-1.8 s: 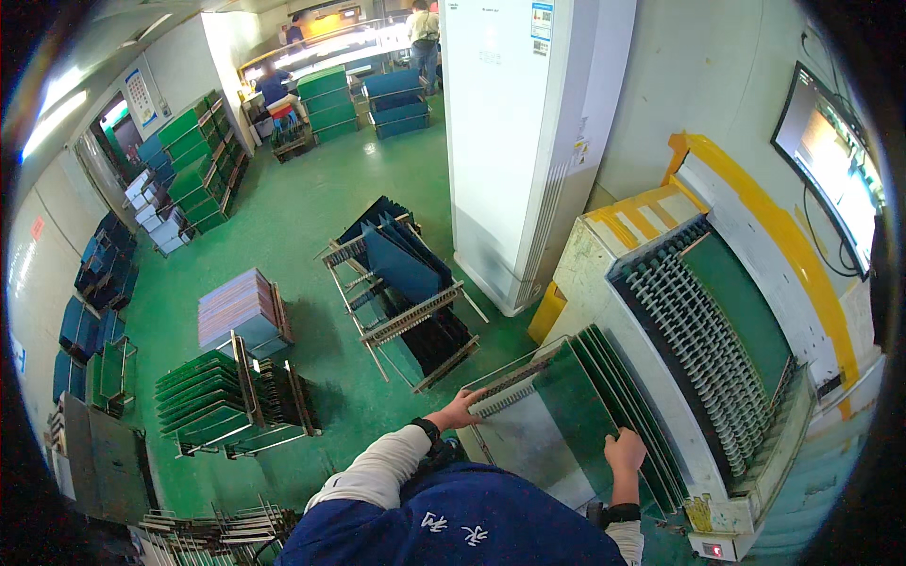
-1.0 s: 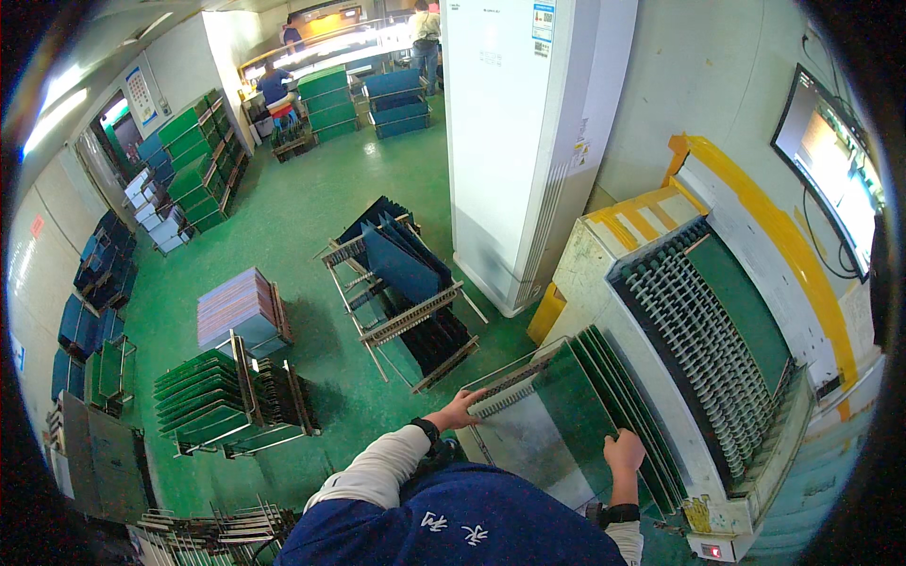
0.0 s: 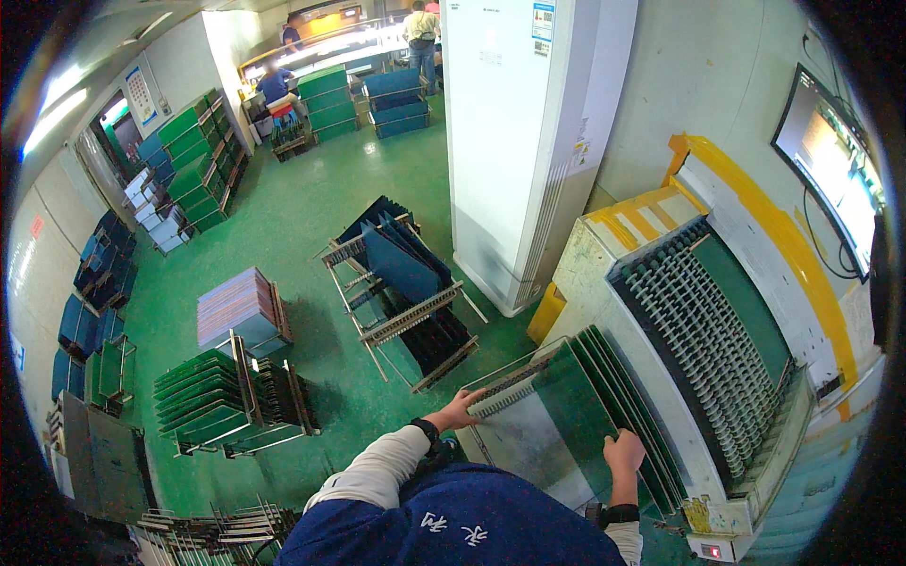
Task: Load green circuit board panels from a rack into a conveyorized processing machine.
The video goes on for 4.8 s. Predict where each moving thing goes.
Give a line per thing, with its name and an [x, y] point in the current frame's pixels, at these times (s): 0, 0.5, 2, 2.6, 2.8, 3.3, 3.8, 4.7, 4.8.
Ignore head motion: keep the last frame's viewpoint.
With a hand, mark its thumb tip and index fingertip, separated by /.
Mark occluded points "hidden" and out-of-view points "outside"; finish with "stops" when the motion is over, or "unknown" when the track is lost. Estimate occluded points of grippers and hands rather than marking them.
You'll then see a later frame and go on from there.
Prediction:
green circuit board panel: [580, 415] [580, 415] [580, 415] [580, 415] [580, 415] [580, 415] [581, 415] [626, 404] [641, 391]
left hand: [480, 424]/[486, 388] [481, 424]/[486, 388] [480, 424]/[486, 388] [479, 424]/[485, 388] [480, 424]/[487, 387] [480, 423]/[485, 387] [481, 422]/[487, 386] [406, 448]/[412, 444] [390, 472]/[396, 477]
right hand: [609, 440]/[621, 434] [609, 440]/[621, 433] [609, 440]/[621, 434] [608, 441]/[620, 434] [609, 440]/[621, 434] [608, 441]/[621, 433] [608, 440]/[619, 436] [668, 446]/[679, 444] [688, 446]/[696, 443]

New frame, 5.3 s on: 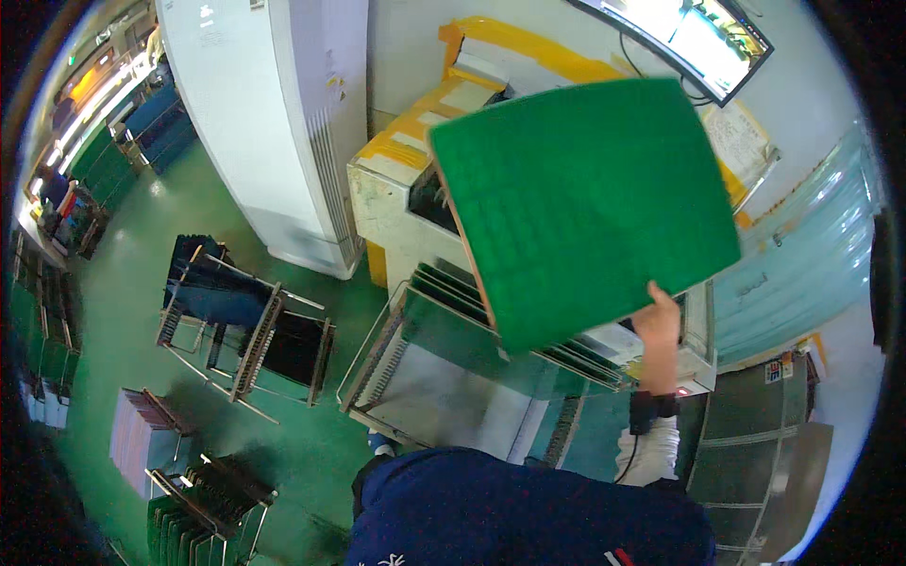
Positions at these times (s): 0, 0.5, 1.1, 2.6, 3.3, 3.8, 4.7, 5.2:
green circuit board panel: [587, 205] [580, 210] [568, 193] [560, 186] stops
left hand: [362, 511]/[367, 507] [366, 503]/[367, 496] [368, 503]/[365, 493] [421, 553]/[404, 531] [414, 555]/[394, 529] [410, 552]/[387, 522] [400, 547]/[368, 510] [386, 551]/[360, 511]
right hand: [651, 284]/[647, 266] [603, 259]/[600, 258] [582, 243]/[571, 254] [537, 293]/[533, 277] [519, 365]/[516, 342] [518, 370]/[517, 345] [517, 366]/[518, 348] [516, 357]/[519, 335]

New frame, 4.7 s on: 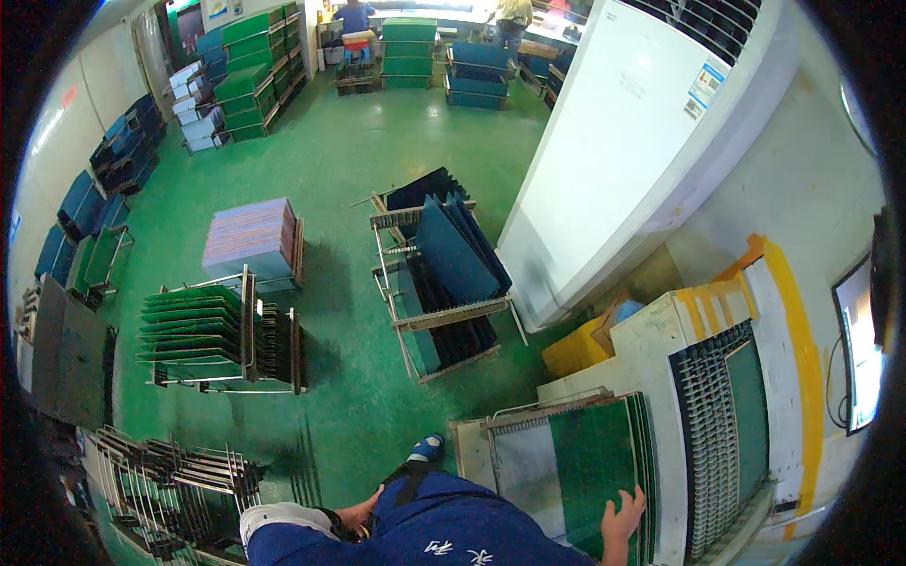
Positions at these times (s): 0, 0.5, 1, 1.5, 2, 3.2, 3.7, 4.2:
left hand: [372, 533]/[385, 490] [362, 526]/[382, 486] [346, 524]/[379, 487] [384, 480]/[387, 489] [411, 462]/[411, 477] [414, 464]/[414, 480] [419, 462]/[419, 480] [410, 473]/[412, 489]
right hand: [609, 507]/[622, 496] [616, 501]/[633, 489] [616, 501]/[629, 491] [617, 497]/[631, 488] [622, 496]/[633, 488] [618, 490]/[627, 491] stops

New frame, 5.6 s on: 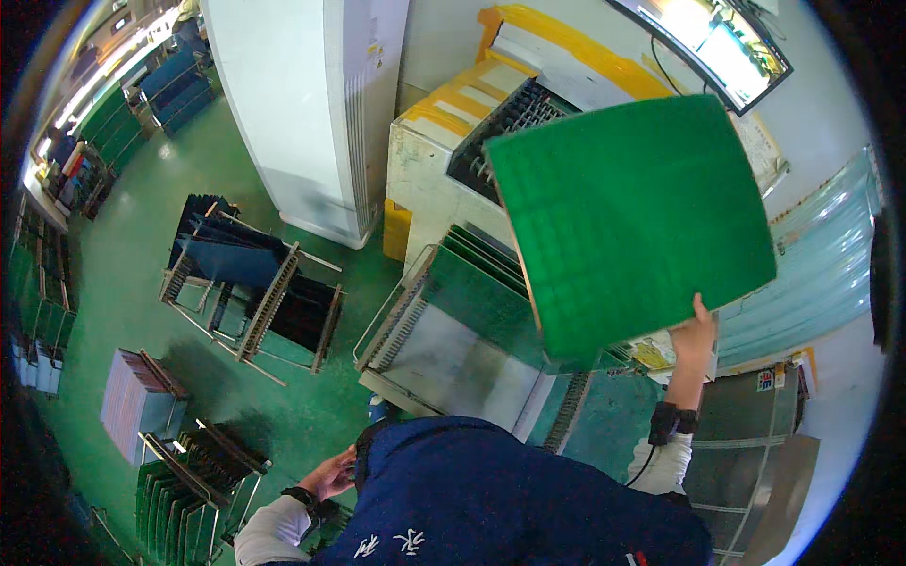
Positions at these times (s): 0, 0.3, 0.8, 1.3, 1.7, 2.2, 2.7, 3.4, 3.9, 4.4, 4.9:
green circuit board panel: [630, 219] [607, 212] [597, 199] [592, 191] [590, 185] [581, 184] stops
left hand: [352, 449]/[366, 458] [357, 444]/[375, 454] [351, 458]/[355, 467] [353, 452]/[362, 460] [371, 456]/[385, 461] [377, 451]/[376, 457] [352, 412]/[354, 417] [396, 338]/[378, 330] stops
right hand: [694, 297]/[691, 285] [646, 271]/[645, 266] [613, 245]/[606, 244] [583, 240]/[590, 225] [575, 223]/[583, 206] [592, 223]/[597, 208] [538, 320]/[539, 297] [540, 315]/[549, 305] [546, 325]/[560, 316] stops

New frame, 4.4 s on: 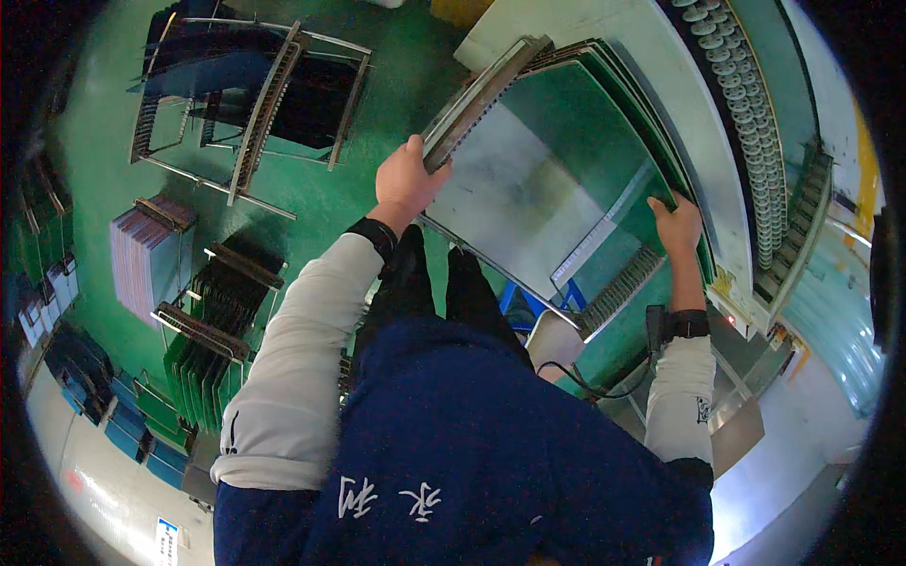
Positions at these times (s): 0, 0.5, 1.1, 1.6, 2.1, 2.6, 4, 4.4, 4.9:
left hand: [447, 167]/[420, 155] [443, 167]/[417, 153] [442, 153]/[412, 137] [444, 150]/[413, 126] [441, 151]/[409, 133] [441, 153]/[411, 135] [442, 153]/[412, 136] [445, 151]/[414, 130] [451, 154]/[412, 127]
right hand: [652, 201]/[668, 197] [652, 198]/[670, 192] [655, 186]/[669, 174] [658, 187]/[670, 178] [650, 189]/[664, 177] [647, 193]/[661, 179] [651, 187]/[670, 172] [654, 181]/[677, 166] [652, 179]/[674, 165]

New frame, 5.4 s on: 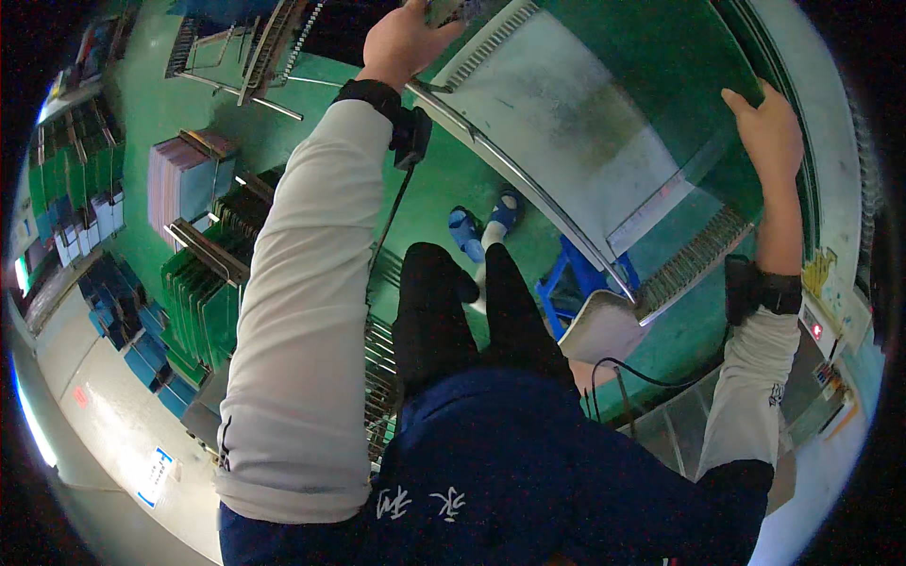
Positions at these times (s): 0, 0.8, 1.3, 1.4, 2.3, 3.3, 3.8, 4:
left hand: [456, 25]/[419, 1] [455, 21]/[419, 8] [455, 28]/[419, 15] [453, 30]/[419, 15] [455, 32]/[421, 18] [458, 28]/[423, 12] [455, 31]/[421, 18] [456, 32]/[420, 20]

